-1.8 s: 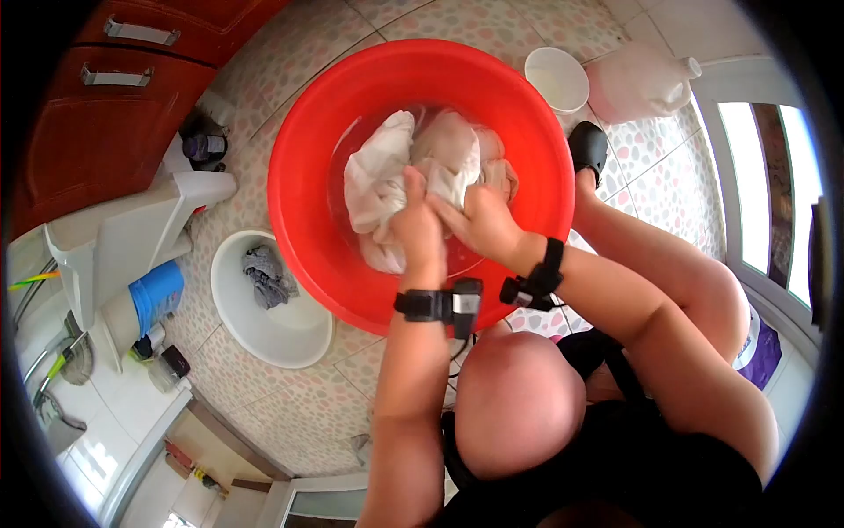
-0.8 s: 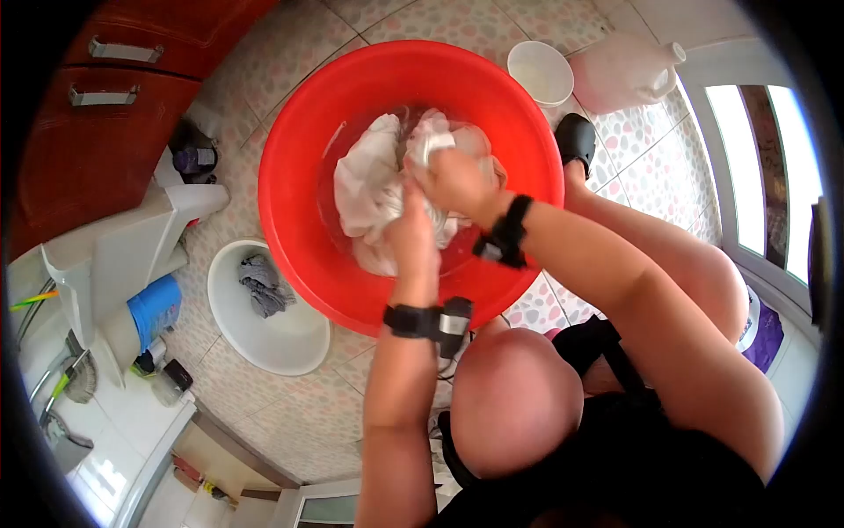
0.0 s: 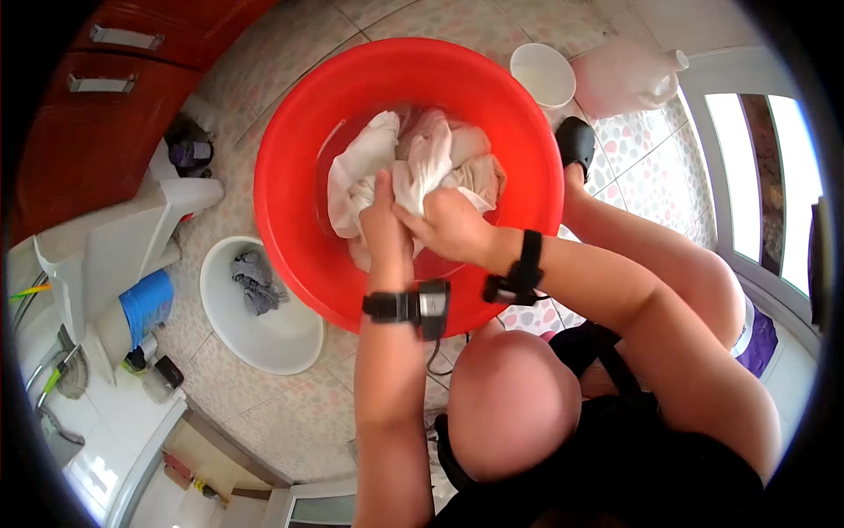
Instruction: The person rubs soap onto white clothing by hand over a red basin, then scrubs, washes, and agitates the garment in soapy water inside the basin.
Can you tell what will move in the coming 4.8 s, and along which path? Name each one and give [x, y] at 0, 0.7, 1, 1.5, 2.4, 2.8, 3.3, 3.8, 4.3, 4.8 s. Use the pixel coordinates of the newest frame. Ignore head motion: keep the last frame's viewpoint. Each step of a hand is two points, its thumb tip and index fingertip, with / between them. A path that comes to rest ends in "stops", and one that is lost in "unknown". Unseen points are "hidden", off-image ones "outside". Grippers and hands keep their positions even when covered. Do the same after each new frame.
white trousers: [411, 178] [407, 184] [408, 192] [410, 197] [407, 192] [412, 191] [409, 194] [411, 200] [411, 201] [402, 208]
left hand: [385, 167]/[404, 169] [364, 186]/[376, 179] [393, 217]/[373, 205] [405, 221]/[370, 172] [408, 236]/[370, 181] [403, 232]/[371, 179] [404, 189]/[382, 133] [398, 192]/[368, 151] [397, 141]/[360, 116] [329, 227]/[315, 217]
right hand: [397, 204]/[407, 202] [446, 156]/[440, 170] [462, 171]/[470, 136] [447, 233]/[436, 208] [469, 221]/[469, 208] [471, 207]/[468, 194] [421, 188]/[410, 151] [432, 189]/[430, 151] [429, 147]/[425, 125] [470, 148]/[467, 137]

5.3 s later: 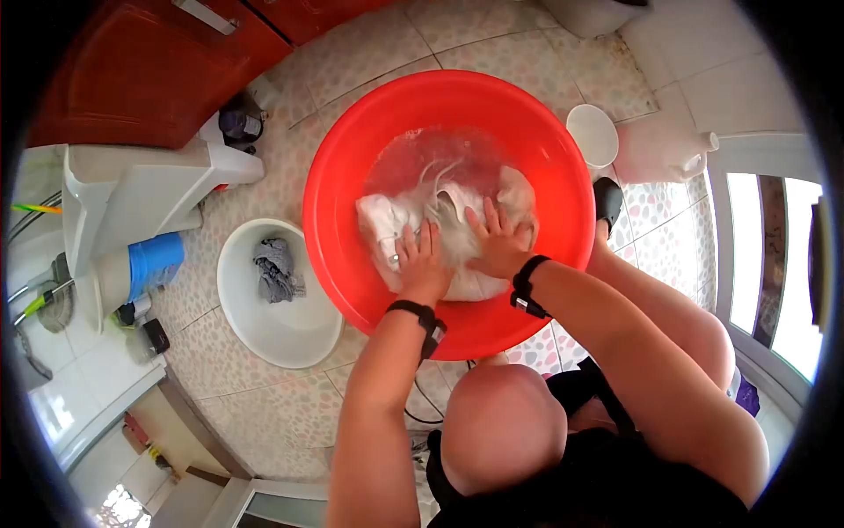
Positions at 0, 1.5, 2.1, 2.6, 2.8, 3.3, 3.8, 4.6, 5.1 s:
white trousers: [451, 238] [447, 251] [467, 249] [451, 255] [456, 256] [457, 253] [451, 248] [454, 242] [452, 217]
left hand: [452, 260]/[432, 219] [386, 237]/[382, 222] [432, 176]/[426, 178] [360, 176]/[369, 178] [392, 231]/[399, 221] [412, 249]/[406, 224] [426, 280]/[402, 241] [441, 281]/[425, 231] [439, 221]/[424, 192]
right hand: [472, 262]/[470, 208] [519, 277]/[509, 270] [519, 285]/[510, 278] [523, 278]/[508, 270] [521, 272]/[508, 258] [521, 271]/[509, 252] [519, 270]/[510, 256] [484, 278]/[470, 239] [473, 222]/[477, 198]

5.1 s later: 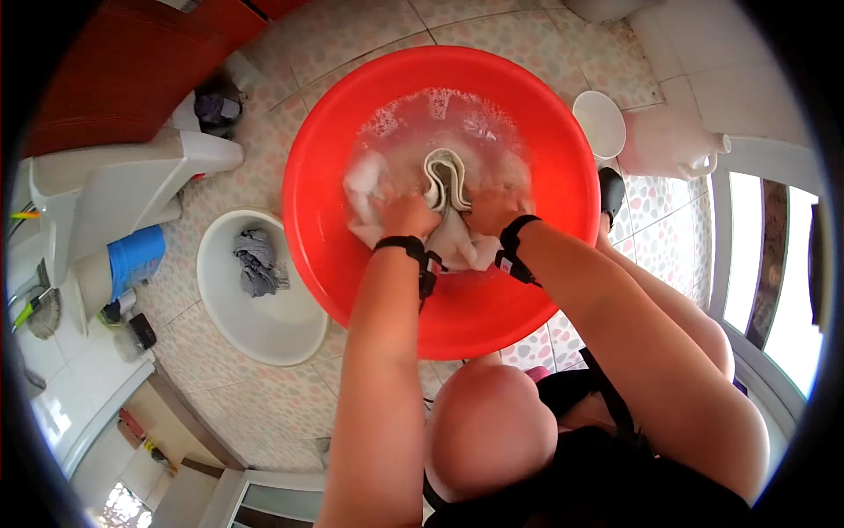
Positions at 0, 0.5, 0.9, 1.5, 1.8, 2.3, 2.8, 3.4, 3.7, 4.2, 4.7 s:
white trousers: [444, 205] [444, 206] [458, 236] hidden hidden [478, 267] [437, 177] [434, 162] [438, 175] [446, 205] [434, 196]
left hand: [431, 209]/[414, 178] [406, 212]/[397, 173] [392, 208]/[385, 181] unknown
right hand: [467, 211]/[471, 185] [483, 197]/[489, 187] [529, 241]/[512, 222] unknown

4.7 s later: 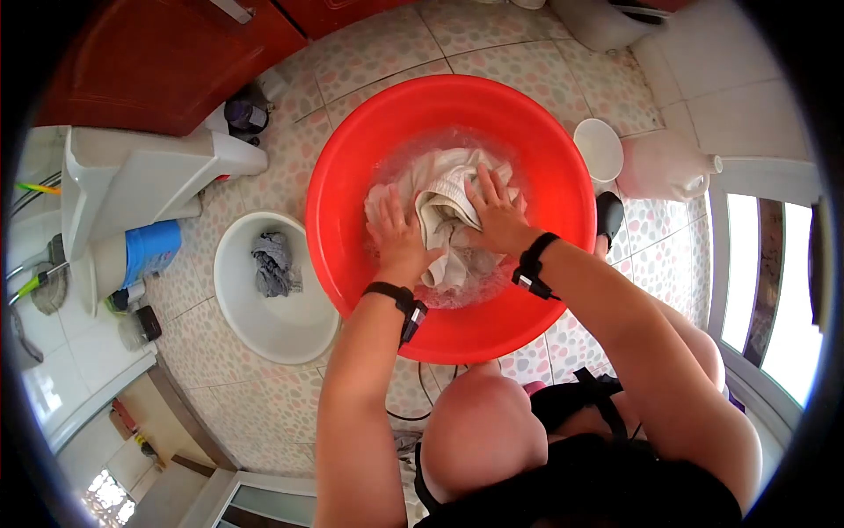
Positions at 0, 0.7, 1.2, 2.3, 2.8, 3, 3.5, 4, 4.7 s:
white trousers: [446, 211] [447, 200] [458, 226] [450, 228] [451, 224] [448, 218] [462, 233] [457, 227] [448, 211]
left hand: [438, 246]/[413, 197] [431, 210]/[420, 189] [439, 240]/[437, 208] [458, 260]/[435, 209] [439, 229]/[427, 200] [436, 212]/[431, 186] [438, 238]/[438, 209] [457, 289]/[445, 249] [434, 213]/[417, 182]
right hand: [467, 232]/[467, 178] [456, 201]/[462, 173] [476, 226]/[473, 195] [465, 247]/[460, 190] [454, 218]/[468, 190] [445, 196]/[459, 181] [489, 232]/[474, 184] [478, 269]/[473, 220] [450, 199]/[467, 181]

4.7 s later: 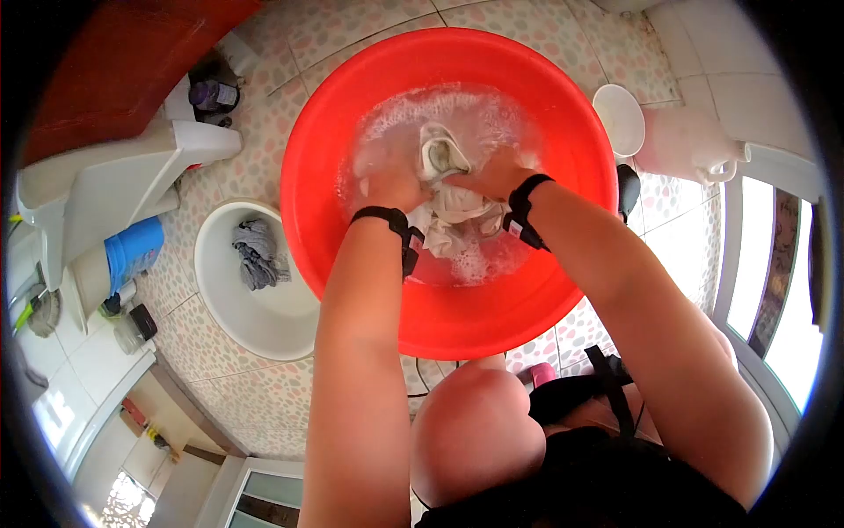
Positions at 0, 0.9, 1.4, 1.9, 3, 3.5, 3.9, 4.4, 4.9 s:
white trousers: [446, 187] [452, 185] [447, 200] [442, 193] [454, 245] hidden hidden hidden hidden
left hand: [429, 189]/[409, 153] [394, 241]/[416, 212] [447, 275]/[447, 264] [452, 261]/[445, 255] [467, 292]/[476, 255] [325, 361]/[335, 330] [329, 397]/[326, 351] [399, 285]/[407, 189] unknown
right hand: [448, 175]/[467, 152] [553, 209]/[520, 185] [506, 243]/[479, 203] [505, 239]/[499, 216] [528, 172]/[527, 144] unknown

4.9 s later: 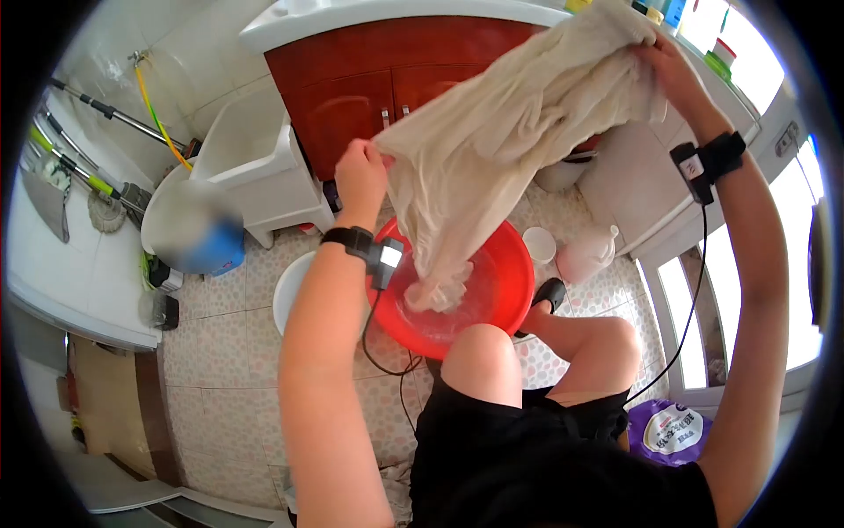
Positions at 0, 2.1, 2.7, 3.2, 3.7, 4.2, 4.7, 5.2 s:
white trousers: [494, 139] [503, 195] [460, 275] [447, 286] [444, 283] [442, 276] [453, 274] [461, 288]
left hand: [371, 140]/[372, 148] [411, 188]/[410, 174] [424, 296]/[423, 289] [445, 316]/[431, 278] [436, 293]/[428, 263] [434, 280]/[428, 262] [443, 288]/[439, 267] [462, 310]/[474, 297]
right hand: [634, 43]/[621, 19] [633, 23]/[627, 4] [504, 248]/[505, 226] [465, 309]/[459, 277] [454, 298]/[461, 279] [455, 284]/[468, 279] [469, 280]/[472, 262] [475, 286]/[481, 272]

